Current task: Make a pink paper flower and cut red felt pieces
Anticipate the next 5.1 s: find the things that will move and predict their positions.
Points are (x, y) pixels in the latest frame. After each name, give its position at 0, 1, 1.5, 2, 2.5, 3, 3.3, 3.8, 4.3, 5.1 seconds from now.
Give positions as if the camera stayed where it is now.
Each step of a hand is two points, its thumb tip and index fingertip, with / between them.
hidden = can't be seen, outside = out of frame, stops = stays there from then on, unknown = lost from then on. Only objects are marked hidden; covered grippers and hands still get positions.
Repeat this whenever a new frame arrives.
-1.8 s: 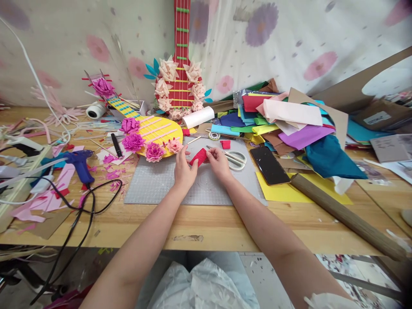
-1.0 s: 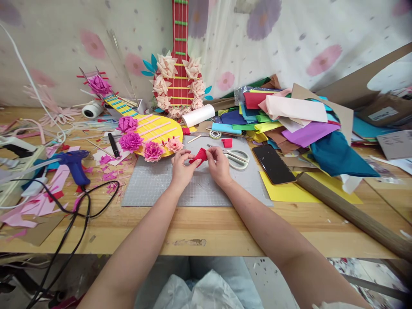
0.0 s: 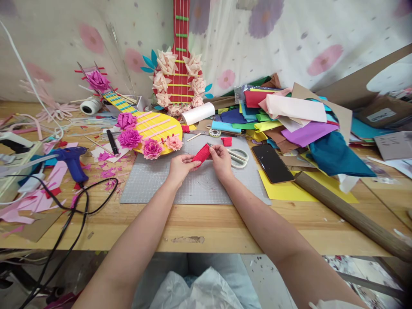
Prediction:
folded red felt: (202, 154) (196, 162) (199, 165) (198, 159) (196, 159) (197, 159) (198, 160) (198, 161) (198, 162) (198, 165)
white-handled scissors: (236, 157) (236, 157) (236, 157) (230, 155) (228, 157) (233, 162) (224, 161) (223, 160) (223, 160) (224, 144)
left hand: (204, 162)/(196, 157) (202, 163)/(197, 162) (203, 169)/(202, 157) (200, 166)/(200, 151) (200, 169)/(198, 149) stops
right hand: (209, 146)/(211, 150) (201, 153)/(202, 156) (199, 155)/(202, 157) (234, 159)/(232, 155) (237, 161)/(232, 154) (234, 170)/(231, 169) (225, 168)/(224, 169) (223, 169)/(226, 168) (223, 168)/(228, 166) (213, 150)/(217, 149)

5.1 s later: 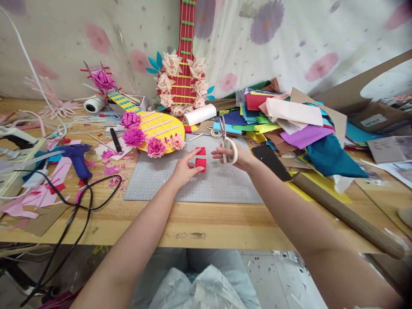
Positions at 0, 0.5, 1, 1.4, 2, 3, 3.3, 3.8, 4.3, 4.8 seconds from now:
folded red felt: (201, 164) (200, 165) (196, 160) (196, 159) (199, 159) (203, 155) (203, 155) (202, 157) stops
white-handled scissors: (227, 143) (214, 144) (223, 147) (211, 152) (211, 150) (217, 146) (217, 145) (216, 146) (213, 147) (211, 147)
left hand: (205, 169)/(202, 147) (203, 169)/(202, 148) (201, 163)/(196, 142) (201, 163)/(195, 142) (205, 164)/(198, 143) (202, 157)/(202, 149) (201, 157)/(202, 150) (196, 154)/(191, 146) (197, 157)/(192, 149) (197, 158)/(193, 149)
right hand: (216, 149)/(219, 149) (198, 153)/(207, 147) (209, 155)/(218, 153) (195, 159)/(205, 157) (198, 161)/(208, 154) (203, 154)/(212, 149) (203, 153)/(212, 149) (203, 156)/(211, 149) (203, 159)/(212, 151) (201, 160)/(208, 151)

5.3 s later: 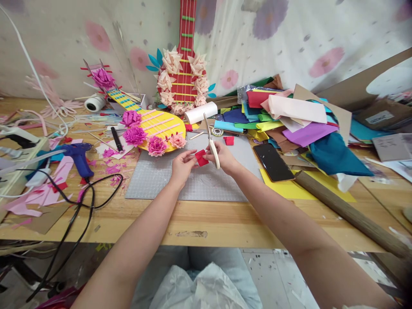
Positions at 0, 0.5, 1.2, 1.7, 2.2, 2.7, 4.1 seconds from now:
folded red felt: (202, 158) (202, 161) (199, 156) (200, 160) (197, 155) (185, 148) (196, 153)
white-handled scissors: (212, 145) (209, 147) (205, 145) (208, 148) (212, 144) (208, 166) (211, 168)
left hand: (200, 157)/(198, 150) (203, 157)/(199, 156) (197, 153)/(193, 153) (202, 158)/(196, 157) (196, 151)/(193, 153) (182, 148)/(183, 147) (192, 153)/(192, 151)
right hand: (202, 158)/(208, 149) (201, 162)/(208, 152) (195, 156)/(205, 148) (201, 164)/(208, 154) (201, 155)/(211, 148) (203, 175)/(211, 166) (204, 169)/(214, 169)

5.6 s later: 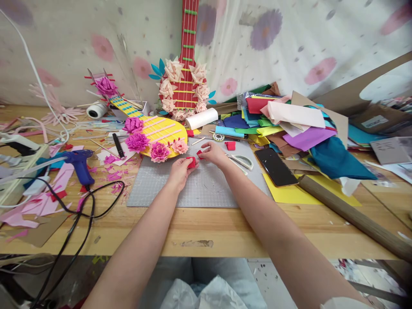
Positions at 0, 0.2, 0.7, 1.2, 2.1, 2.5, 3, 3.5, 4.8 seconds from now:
folded red felt: (192, 163) (193, 164) (199, 163) (200, 162) (201, 167) (201, 169) (199, 174) (198, 167) (202, 164)
left hand: (192, 159)/(192, 159) (194, 159)/(192, 160) (197, 159)/(196, 159) (199, 161)/(199, 160) (202, 165)/(198, 164) (203, 168)/(199, 168) (203, 173)/(199, 172) (198, 166)/(195, 165) (202, 166)/(200, 166)
right hand: (198, 156)/(201, 149) (205, 157)/(205, 153) (204, 161)/(207, 156) (206, 159)/(209, 157) (205, 168)/(201, 160) (204, 171)/(199, 163) (203, 176)/(203, 170) (205, 170)/(206, 166) (203, 167)/(204, 162)

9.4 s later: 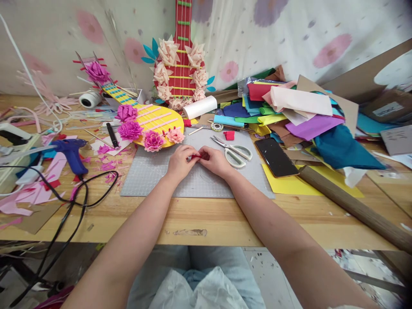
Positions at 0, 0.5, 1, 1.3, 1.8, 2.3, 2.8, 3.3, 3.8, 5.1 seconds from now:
folded red felt: (198, 155) (198, 156) (197, 156) (198, 154) (195, 155) (191, 149) (189, 147) (192, 142) (194, 140) (194, 145)
white-handled scissors: (233, 152) (233, 152) (233, 152) (233, 152) (233, 152) (230, 152) (229, 151) (225, 147) (218, 151) (215, 156)
left hand: (198, 157)/(200, 156) (196, 156)/(200, 156) (192, 161)/(198, 158) (199, 158)/(195, 152) (198, 157)/(197, 155) (192, 149)/(192, 148) (190, 148)/(191, 148) (193, 140)/(193, 140) (195, 139)/(195, 139) (196, 143)/(194, 144)
right hand: (198, 159)/(198, 158) (198, 160)/(198, 158) (198, 160)/(198, 158) (196, 159)/(200, 154) (197, 158)/(203, 150) (229, 148)/(229, 145) (232, 156)/(236, 152) (215, 150)/(218, 156) (207, 148)/(215, 164) (204, 157)/(213, 165)

